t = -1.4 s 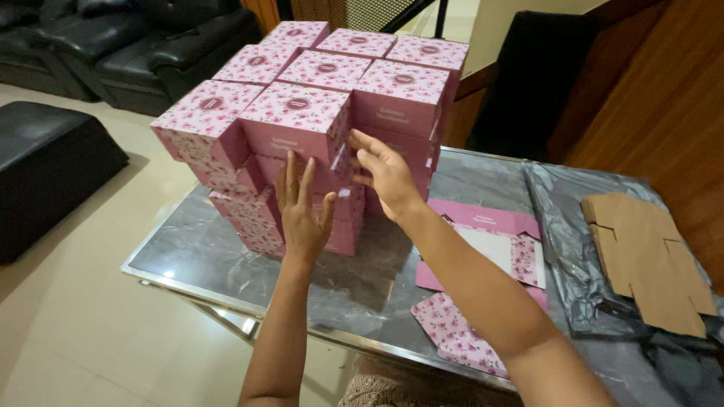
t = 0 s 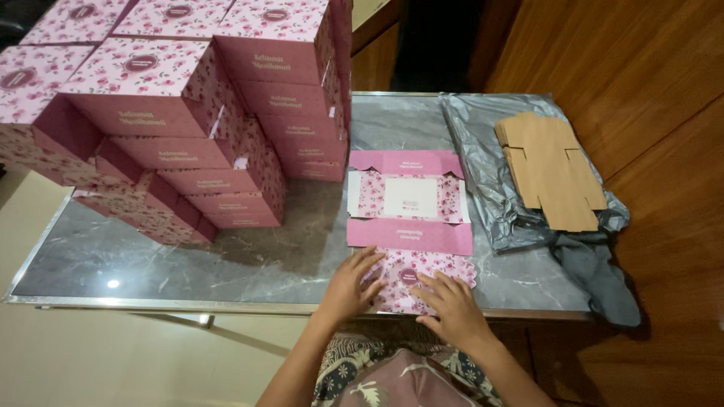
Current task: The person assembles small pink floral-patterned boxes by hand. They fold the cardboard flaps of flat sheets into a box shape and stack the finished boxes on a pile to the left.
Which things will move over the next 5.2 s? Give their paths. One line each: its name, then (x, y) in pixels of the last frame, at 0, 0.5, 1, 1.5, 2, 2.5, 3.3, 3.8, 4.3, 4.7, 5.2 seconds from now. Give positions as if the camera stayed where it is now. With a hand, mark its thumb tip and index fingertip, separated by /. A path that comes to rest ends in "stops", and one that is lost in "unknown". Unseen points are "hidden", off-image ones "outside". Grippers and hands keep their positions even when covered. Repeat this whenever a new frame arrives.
pink floral foldable cardboard box: (409, 230) (411, 232) (461, 209) (415, 240) (500, 162) (413, 219) (412, 215) (414, 221) (411, 217) (415, 224) (424, 229)
left hand: (385, 283)/(382, 255) (382, 322)/(380, 272) (371, 284)/(345, 243) (394, 296)/(397, 266) (394, 295)/(392, 260) (405, 308)/(407, 285) (399, 292)/(394, 289) (350, 275)/(317, 254) (383, 284)/(358, 250) (360, 280)/(380, 261) (373, 250)/(370, 252)
right hand: (420, 321)/(412, 286) (421, 312)/(418, 299) (514, 247)/(509, 241) (452, 252)/(447, 245) (519, 233)/(521, 219) (427, 308)/(417, 303) (424, 325)/(432, 281) (472, 290)/(506, 261) (441, 296)/(461, 259) (469, 287)/(458, 276) (472, 259)/(472, 261)

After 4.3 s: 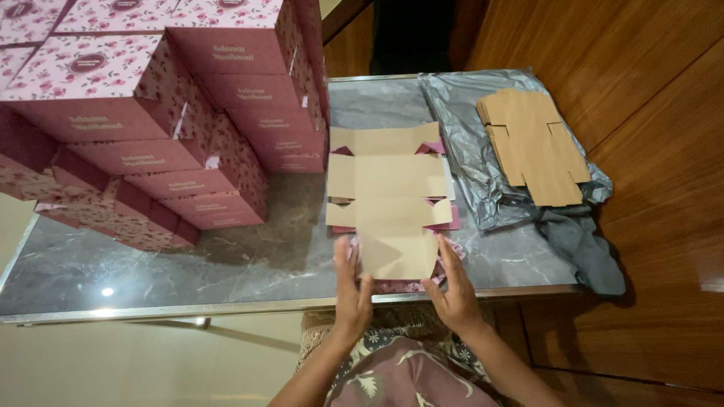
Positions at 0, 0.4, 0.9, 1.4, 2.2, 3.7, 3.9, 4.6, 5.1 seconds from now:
pink floral foldable cardboard box: (391, 203) (396, 211) (407, 215) (400, 208) (410, 222) (386, 226) (384, 220) (404, 259) (404, 270)
left hand: (367, 273)/(341, 241) (345, 271)/(364, 250) (357, 239)/(354, 242) (363, 237)/(352, 229) (364, 271)/(362, 268) (351, 259)/(346, 248) (354, 262)/(353, 251) (353, 284)/(360, 277) (353, 277)/(363, 269)
right hand: (426, 280)/(443, 242) (453, 269)/(442, 259) (456, 241)/(456, 243) (373, 299)/(373, 258) (466, 267)/(494, 228) (398, 292)/(397, 253) (434, 268)/(437, 243) (413, 203)/(408, 165) (399, 251)/(392, 215)

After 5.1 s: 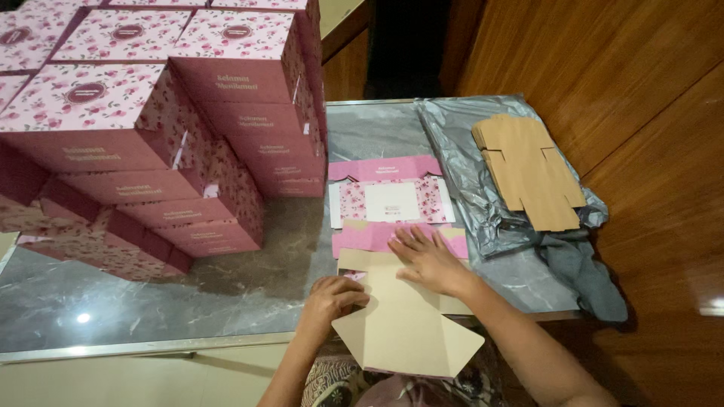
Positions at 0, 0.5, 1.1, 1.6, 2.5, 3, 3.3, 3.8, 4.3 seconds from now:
pink floral foldable cardboard box: (405, 296) (396, 289) (404, 275) (401, 259) (401, 274) (397, 258) (402, 252) (392, 236) (403, 239)
left hand: (354, 304)/(364, 296) (331, 288)/(321, 254) (316, 261)/(322, 235) (425, 283)/(406, 245) (354, 291)/(357, 283) (397, 307)/(400, 297) (396, 319)/(397, 303) (303, 245)/(290, 222) (344, 267)/(341, 245)
right hand: (400, 277)/(392, 240) (449, 235)/(465, 204) (497, 261)/(504, 241) (421, 252)/(411, 231) (470, 321)/(493, 273) (485, 301)/(494, 273) (494, 259)/(501, 232) (448, 284)/(448, 261) (436, 296)/(444, 262)

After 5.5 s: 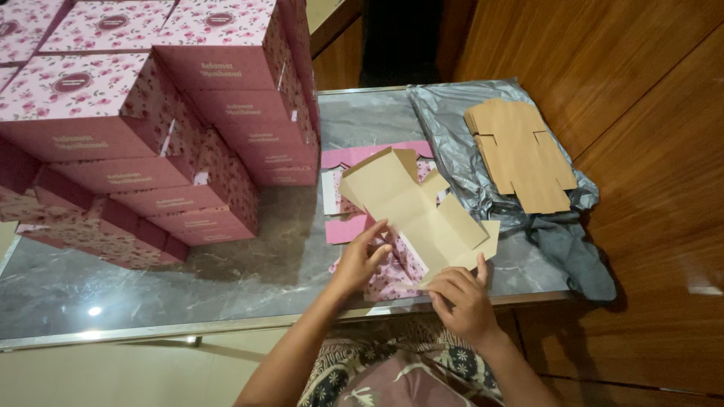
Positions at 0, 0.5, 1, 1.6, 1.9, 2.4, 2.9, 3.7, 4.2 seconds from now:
pink floral foldable cardboard box: (415, 220) (413, 219) (409, 218) (398, 218) (391, 213) (371, 224) (385, 207) (383, 215) (435, 213)
left hand: (389, 251)/(384, 224) (401, 238)/(396, 241) (400, 240)/(396, 245) (378, 238)/(380, 231) (401, 239)/(399, 233) (410, 229)/(392, 234) (404, 230)/(401, 224) (434, 252)/(424, 238) (401, 248)/(405, 235)
right hand: (432, 292)/(432, 291) (439, 275)/(446, 274) (432, 271)/(440, 267) (460, 252)/(497, 226) (457, 248)/(478, 222) (423, 271)/(422, 257) (419, 273)/(427, 271) (427, 274)/(430, 272) (461, 243)/(482, 218)

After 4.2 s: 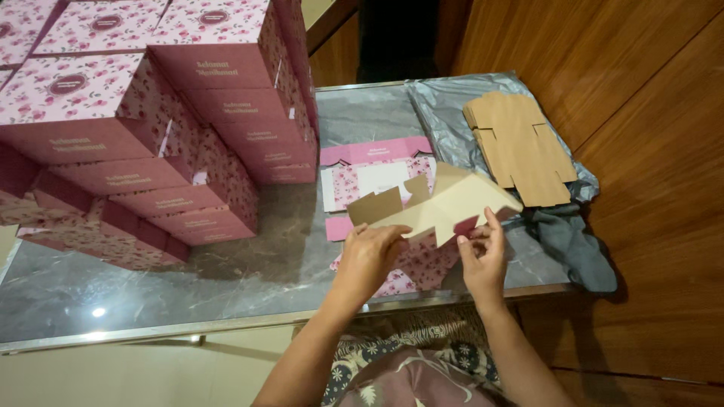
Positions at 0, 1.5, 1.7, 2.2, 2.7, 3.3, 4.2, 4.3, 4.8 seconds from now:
pink floral foldable cardboard box: (436, 209) (405, 215) (404, 217) (432, 227) (410, 250) (405, 234) (409, 231) (408, 231) (420, 226)
left hand: (402, 245)/(405, 232) (407, 255)/(408, 247) (400, 263)/(410, 257) (393, 246)/(395, 217) (366, 225)/(394, 219) (382, 237)/(408, 250) (393, 248)/(407, 277) (390, 253)/(413, 253) (410, 302)/(419, 271)
right hand: (462, 239)/(482, 213) (429, 257)/(425, 245) (425, 264)/(419, 245) (413, 272)/(417, 255) (406, 282)/(414, 258) (452, 278)/(435, 234) (437, 247)/(435, 238) (432, 246)/(426, 234) (427, 238)/(432, 221)

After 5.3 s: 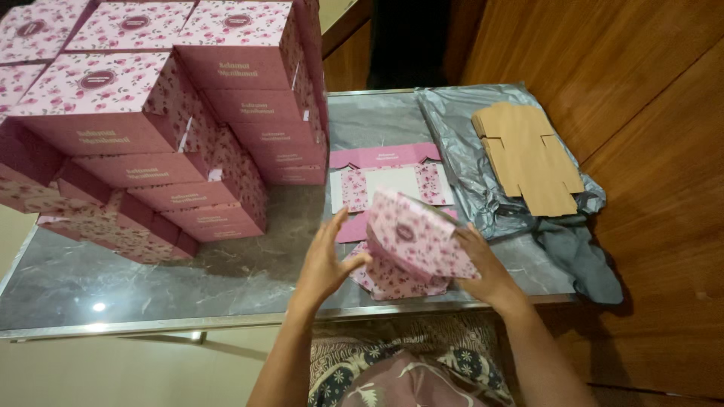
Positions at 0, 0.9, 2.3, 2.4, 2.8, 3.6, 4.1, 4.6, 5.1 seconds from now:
pink floral foldable cardboard box: (416, 240) (407, 245) (406, 248) (405, 250) (409, 252) (407, 256) (395, 252) (386, 254) (378, 253)
left hand: (374, 263)/(347, 208) (380, 253)/(358, 217) (370, 244)/(370, 232) (370, 245)/(370, 234) (373, 252)/(375, 240) (376, 285)/(354, 221) (362, 275)/(351, 214) (367, 251)/(355, 216) (359, 249)/(349, 224)
right hand: (444, 276)/(436, 254) (486, 247)/(473, 229) (429, 251)/(443, 224) (428, 252)/(442, 225) (433, 257)/(446, 230) (436, 290)/(462, 279) (438, 272)/(447, 227) (424, 262)/(427, 229) (413, 255)/(410, 245)

